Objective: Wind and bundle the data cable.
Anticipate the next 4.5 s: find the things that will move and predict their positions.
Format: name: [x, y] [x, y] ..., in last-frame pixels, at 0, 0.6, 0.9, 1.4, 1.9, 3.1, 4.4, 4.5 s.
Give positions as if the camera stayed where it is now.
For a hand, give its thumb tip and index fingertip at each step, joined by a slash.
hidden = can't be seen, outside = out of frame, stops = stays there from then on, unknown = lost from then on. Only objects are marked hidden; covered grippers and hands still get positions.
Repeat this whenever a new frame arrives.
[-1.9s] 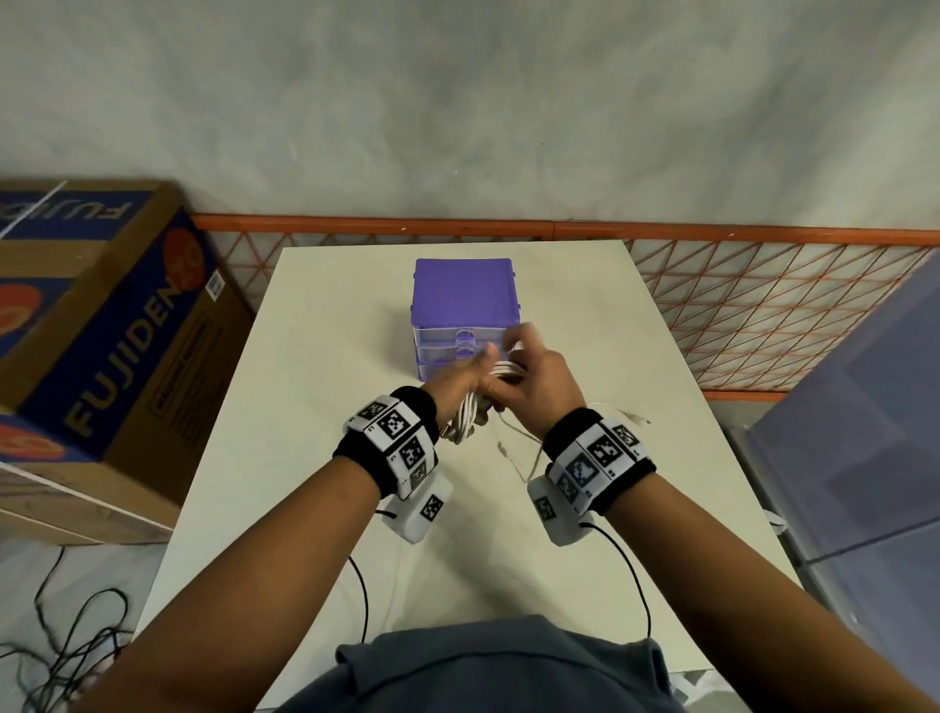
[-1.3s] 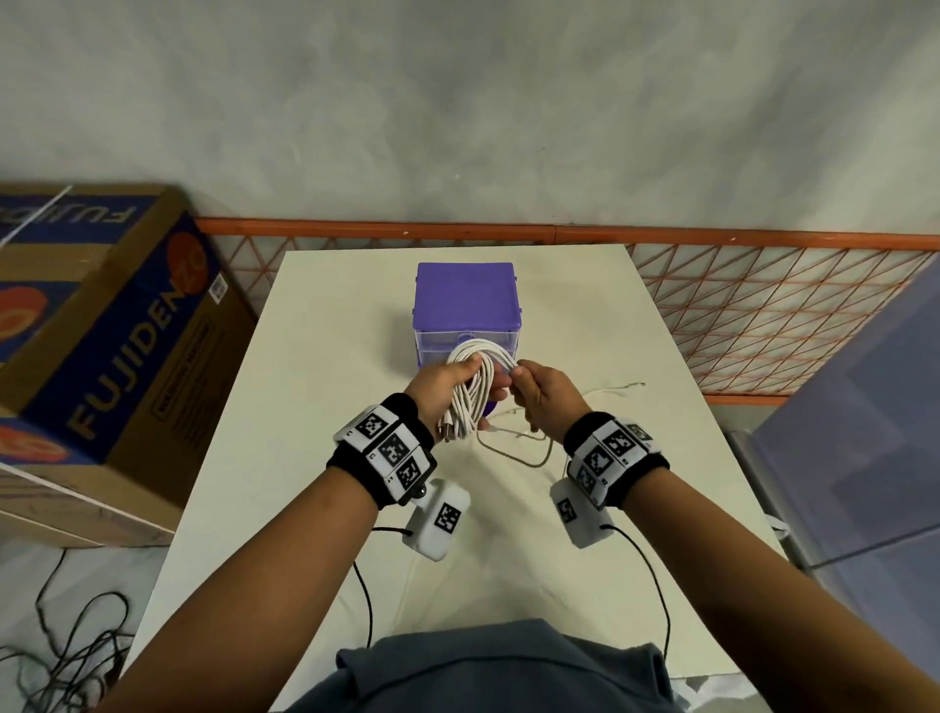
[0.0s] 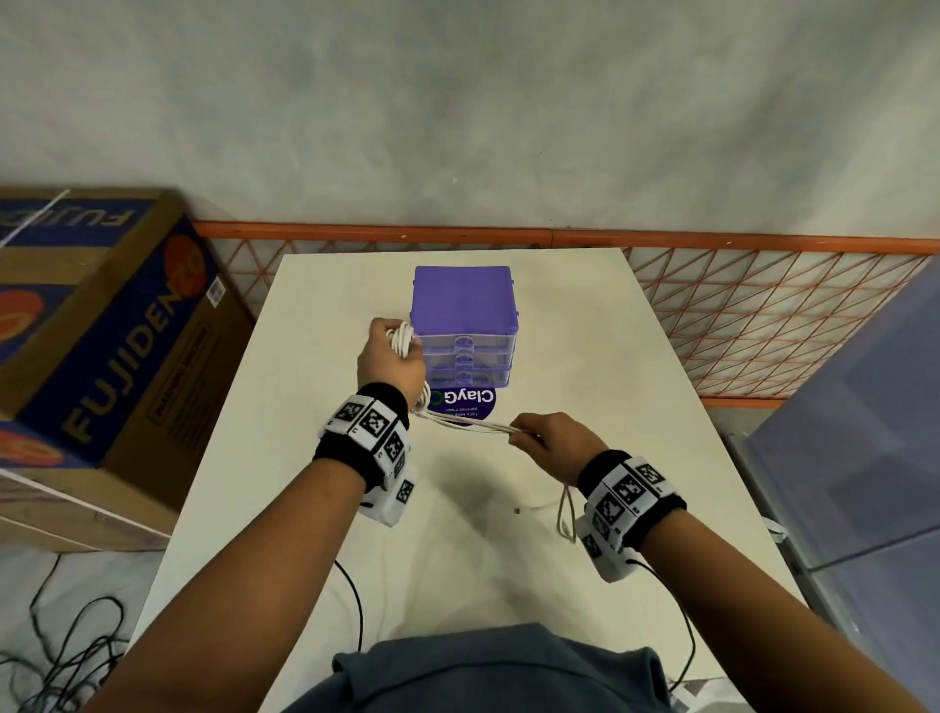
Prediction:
white data cable: [413, 375] [479, 429] [468, 401] [476, 410] [447, 400] [419, 377] [466, 404] [465, 397]
left hand: [411, 337]/[404, 326] [534, 411]/[520, 414] [478, 392]/[498, 389] [498, 398]/[513, 378] [446, 371]/[442, 360] [418, 342]/[413, 329] [481, 400]/[498, 390] [467, 397]/[497, 385]
right hand: [509, 432]/[509, 435] [496, 377]/[502, 370] [506, 376]/[510, 397] [487, 389]/[489, 424] [472, 436]/[478, 452] [488, 413]/[485, 430] [494, 363]/[488, 365] [505, 365]/[503, 368]

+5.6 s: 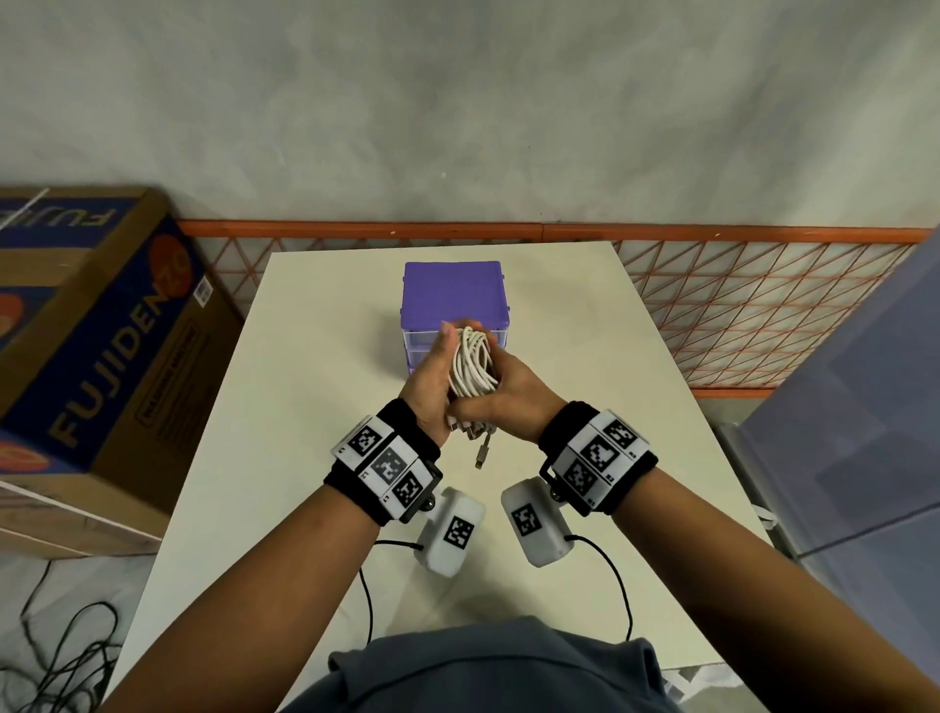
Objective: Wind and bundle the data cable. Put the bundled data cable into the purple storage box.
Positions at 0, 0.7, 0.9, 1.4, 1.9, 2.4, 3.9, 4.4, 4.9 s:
white data cable: [472, 372] [487, 369] [490, 378] [468, 459] [446, 458] [438, 389] [421, 350] [457, 347] [465, 354]
left hand: [451, 313]/[479, 328] [451, 324]/[501, 329] [458, 339]/[508, 353] [520, 408]/[528, 448] [471, 458]/[477, 453] [454, 415]/[463, 391] [447, 376]/[423, 337] [477, 374]/[449, 332] [486, 377]/[443, 329]
right hand: [450, 411]/[446, 363] [462, 411]/[461, 370] [467, 413]/[477, 368] [481, 465]/[460, 411] [471, 450]/[448, 411] [470, 405]/[446, 353] [503, 379]/[514, 386] [509, 364]/[515, 345] [476, 342]/[469, 309]

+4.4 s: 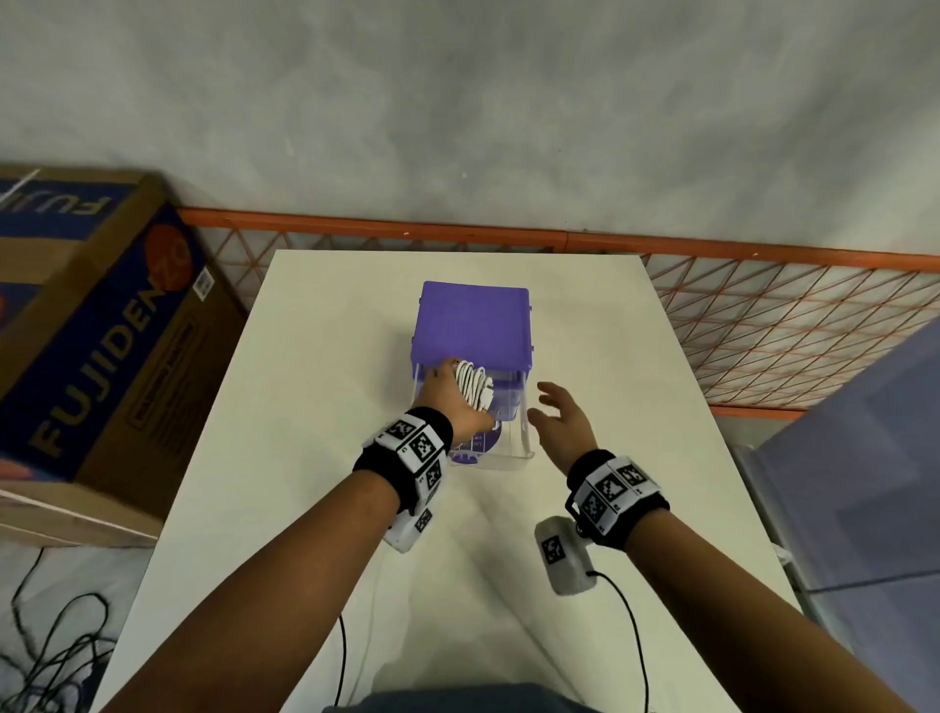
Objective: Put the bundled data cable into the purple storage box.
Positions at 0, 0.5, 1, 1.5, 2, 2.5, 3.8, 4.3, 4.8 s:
white data cable: [473, 387] [480, 393] [484, 406] [485, 410] [484, 418] [493, 407] [491, 402] [489, 397] [490, 384]
left hand: [494, 420]/[464, 367] [503, 421]/[457, 362] [479, 396]/[465, 362] [494, 419]/[476, 384] [502, 476]/[471, 384] [508, 454]/[481, 373] [517, 438]/[480, 368] [497, 433]/[478, 372] [496, 411]/[473, 356]
right hand: [530, 409]/[537, 385] [494, 379]/[488, 339] [478, 381]/[488, 338] [480, 390]/[488, 338] [483, 393]/[488, 340] [506, 364]/[490, 345] [507, 358]/[493, 349] [516, 332]/[526, 306] [511, 333]/[521, 307]

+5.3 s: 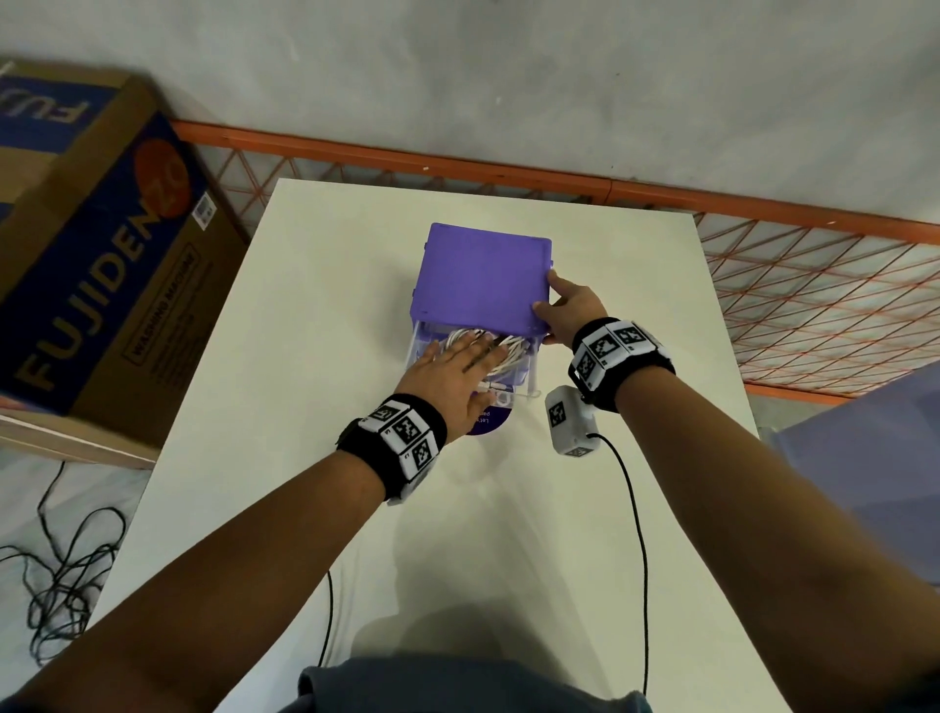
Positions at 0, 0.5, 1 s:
left hand: [491, 387]/[503, 336] [478, 406]/[464, 412] [485, 338]/[485, 362]

